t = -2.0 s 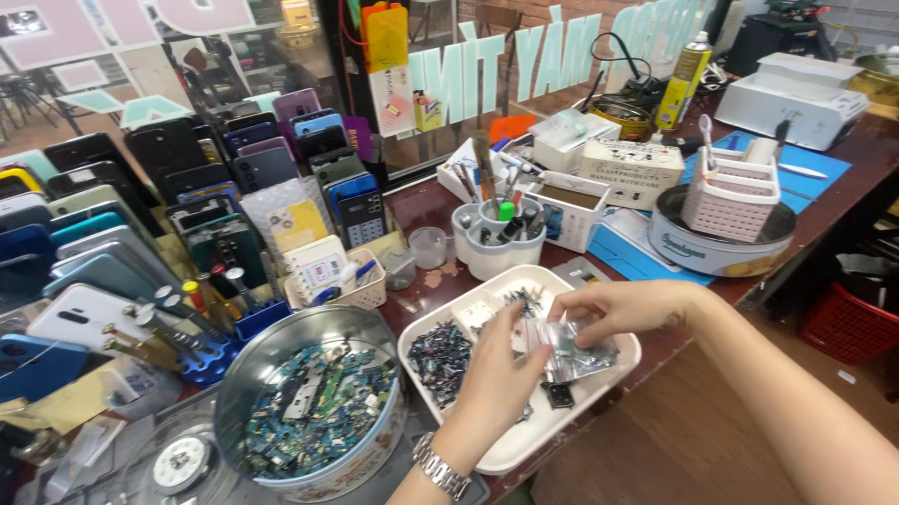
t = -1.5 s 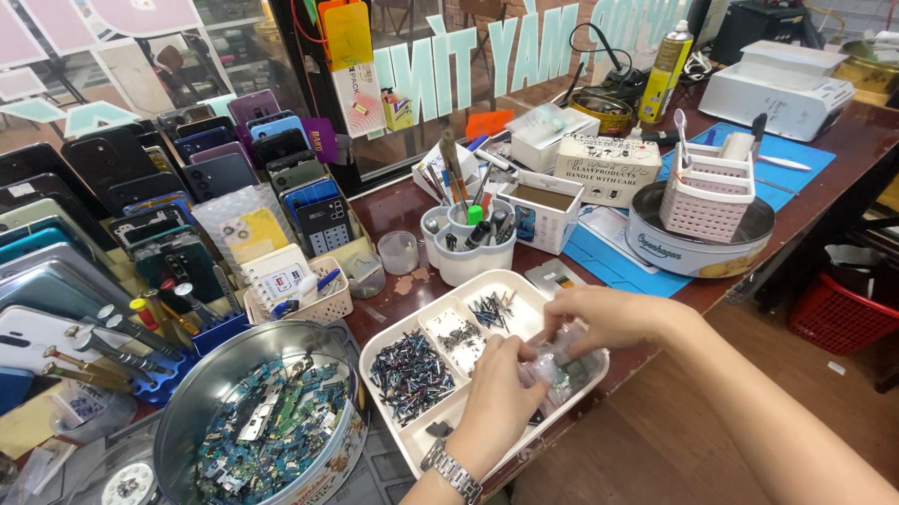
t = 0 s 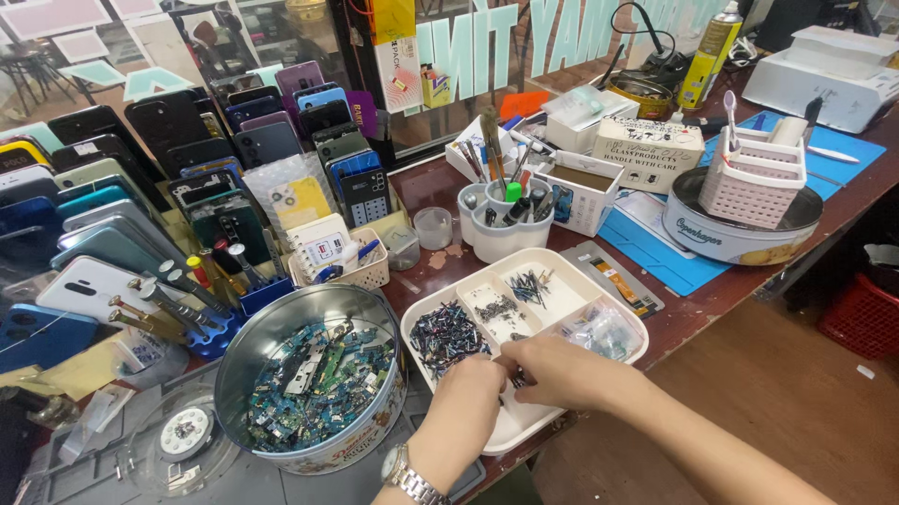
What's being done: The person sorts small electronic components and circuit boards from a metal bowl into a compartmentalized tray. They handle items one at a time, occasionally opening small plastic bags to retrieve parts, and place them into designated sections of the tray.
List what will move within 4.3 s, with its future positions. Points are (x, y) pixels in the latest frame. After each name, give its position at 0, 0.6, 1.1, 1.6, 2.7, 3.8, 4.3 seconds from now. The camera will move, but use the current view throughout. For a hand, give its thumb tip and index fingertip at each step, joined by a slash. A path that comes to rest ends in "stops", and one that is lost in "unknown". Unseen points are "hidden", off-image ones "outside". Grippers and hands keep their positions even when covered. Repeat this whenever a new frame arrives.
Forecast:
black plastic frame piece: (517, 376) (519, 383) (511, 376) (512, 382) (559, 379) hidden hidden
left hand: (487, 394)/(496, 392) (502, 396)/(499, 381) (504, 323)/(496, 312) (507, 325)/(500, 315) (502, 338)/(494, 327) (431, 322)/(428, 320) (292, 337)/(296, 333)
right hand: (522, 399)/(511, 374) (530, 353)/(530, 355) (520, 391)/(518, 368) (521, 387)/(519, 375) (524, 336)/(514, 324) (413, 296)/(414, 294) (350, 358)/(327, 341)

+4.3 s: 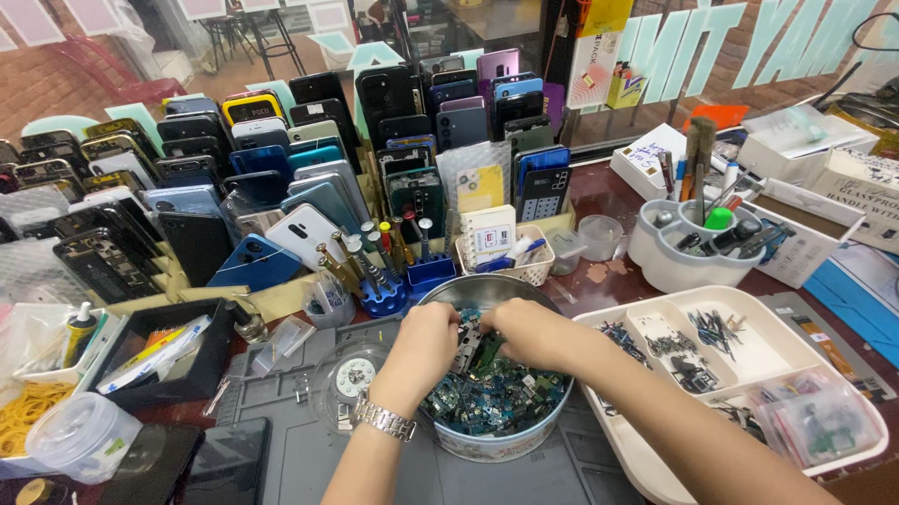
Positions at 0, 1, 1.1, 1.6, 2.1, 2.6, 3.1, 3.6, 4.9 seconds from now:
narrow dark green circuit board: hidden hidden hidden (507, 327) (640, 415) (631, 451) stops
left hand: (455, 320)/(457, 317) (462, 353)/(466, 348) (461, 357)/(466, 351) (505, 347)/(504, 344) (625, 417)/(631, 416) (630, 404)/(641, 391) (482, 353)/(486, 342) (458, 345)/(463, 345) (657, 426)/(659, 410)
right hand: (503, 355)/(483, 332) (507, 427)/(489, 392) (501, 403)/(487, 383) (523, 331)/(517, 326) (666, 460)/(664, 440) (657, 398)/(656, 391) (525, 356)/(519, 344) (515, 328)/(507, 320) (676, 442)/(676, 434)

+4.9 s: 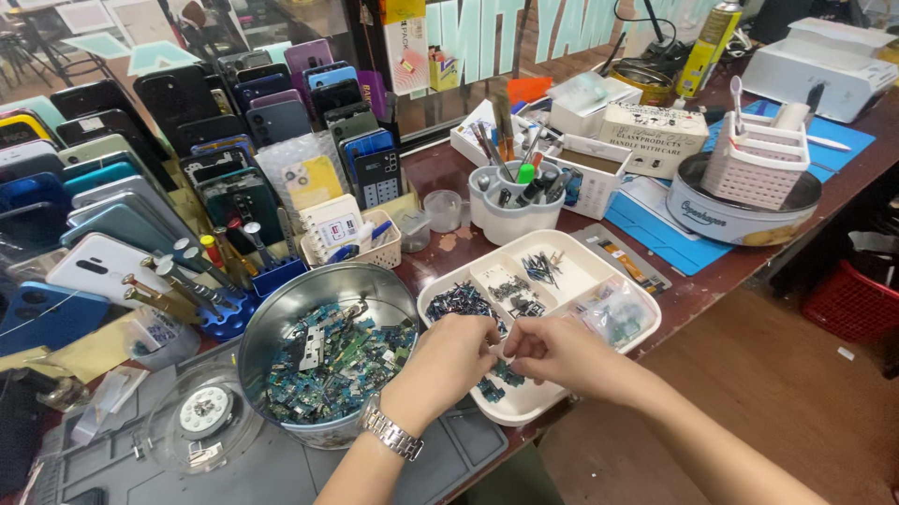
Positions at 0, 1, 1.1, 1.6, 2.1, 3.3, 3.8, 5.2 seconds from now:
silver metal shield plate: (312, 346) (312, 346) (312, 343) (313, 323) (314, 303) (473, 305) (523, 360) hidden
left hand: (491, 359)/(493, 345) (395, 292)/(399, 288) (348, 296)/(351, 292) (272, 298)/(286, 285) (302, 300)/(299, 279) (459, 290)/(454, 274) (492, 360)/(494, 352) (277, 290)/(285, 284)
right hand: (514, 368)/(516, 361) (428, 326)/(430, 317) (388, 325)/(389, 316) (315, 370)/(310, 335) (338, 287)/(335, 299) (484, 292)/(481, 294) (531, 343)/(529, 334) (326, 355)/(318, 346)

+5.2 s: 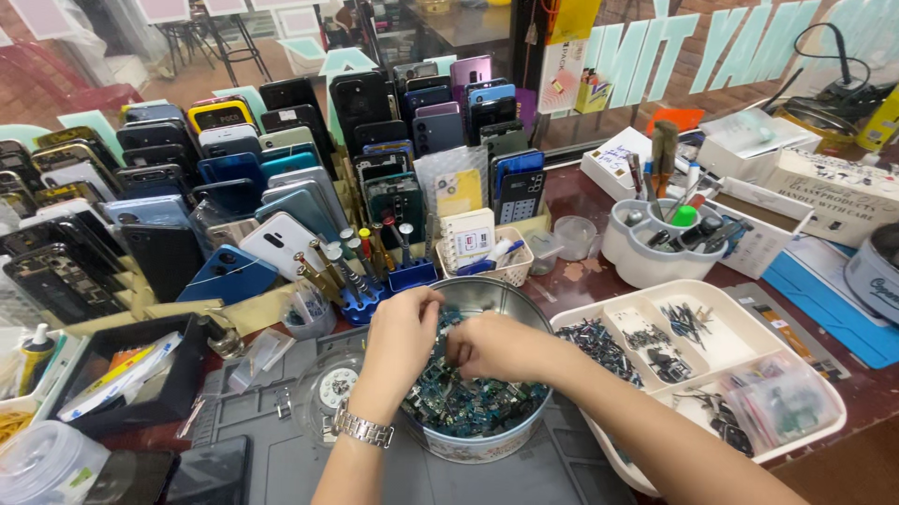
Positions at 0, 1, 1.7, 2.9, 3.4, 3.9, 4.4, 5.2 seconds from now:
black flat phone component: hidden hidden hidden hidden hidden hidden (457, 316) (506, 307)
left hand: (434, 301)/(439, 296) (427, 293)/(429, 291) (441, 336)/(448, 328) (458, 353)/(455, 336) (461, 384)/(453, 362) (485, 344)/(474, 333) (465, 328)/(457, 328) (520, 336)/(515, 318)
right hand: (465, 373)/(456, 362) (456, 345)/(466, 348) (485, 355)/(488, 334) (476, 354)/(469, 326) (503, 359)/(487, 346) (486, 311)/(484, 299) (509, 361)/(490, 337) (533, 332)/(528, 312)

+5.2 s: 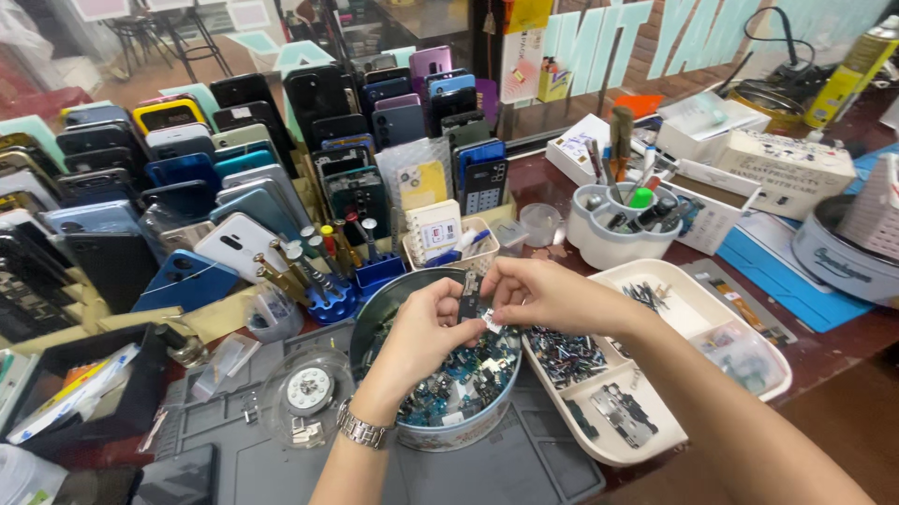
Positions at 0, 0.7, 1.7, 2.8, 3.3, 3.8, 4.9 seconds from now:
black flat phone component: (469, 296) (608, 336) (615, 401) hidden hidden hidden hidden
left hand: (484, 324)/(479, 306) (608, 351)/(606, 332) (615, 379)/(614, 352) (425, 317)/(427, 307) (432, 334)/(426, 317) (434, 359)/(424, 341) (435, 331)/(434, 318)
right hand: (496, 318)/(490, 300) (579, 419)/(583, 405) (627, 420)/(631, 405) (455, 351)/(448, 320) (446, 336)/(434, 305) (465, 329)/(450, 305) (450, 328)/(460, 317)

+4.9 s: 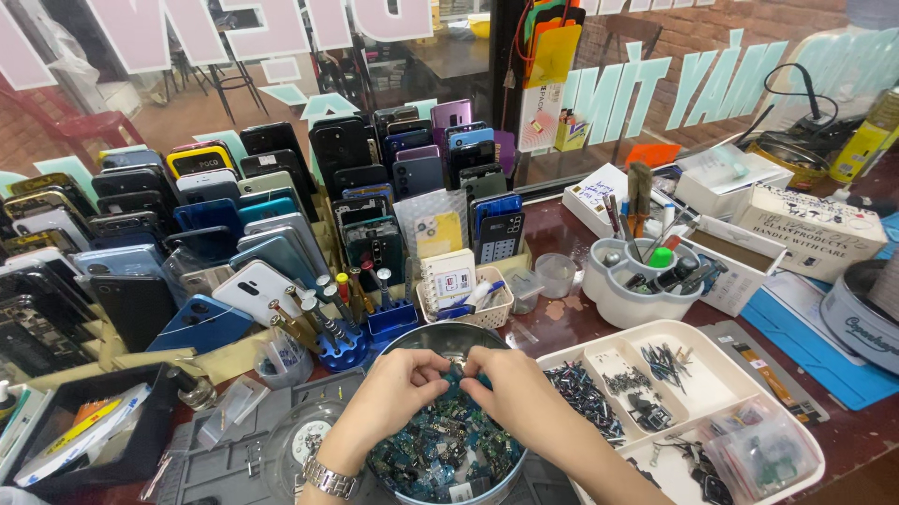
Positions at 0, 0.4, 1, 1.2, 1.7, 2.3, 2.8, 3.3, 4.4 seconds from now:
small teal circuit board: (455, 369) (508, 353) (628, 429) (623, 453) (614, 479) (611, 496) (611, 496) (611, 496) hidden
left hand: (445, 387)/(445, 372) (498, 361)/(495, 348) (625, 440)/(620, 426) (610, 461)/(609, 444) (600, 467)/(593, 462) (592, 472)/(588, 460) (577, 454)/(586, 457) (582, 454)/(588, 447) (564, 376)/(562, 378)
right hand: (460, 386)/(471, 374) (516, 369)/(522, 361) (638, 444)/(645, 439) (636, 464)/(647, 454) (634, 483)/(643, 470) (638, 501)/(646, 489) (638, 504)/(643, 492) outside/(618, 483) (642, 411)/(653, 401)

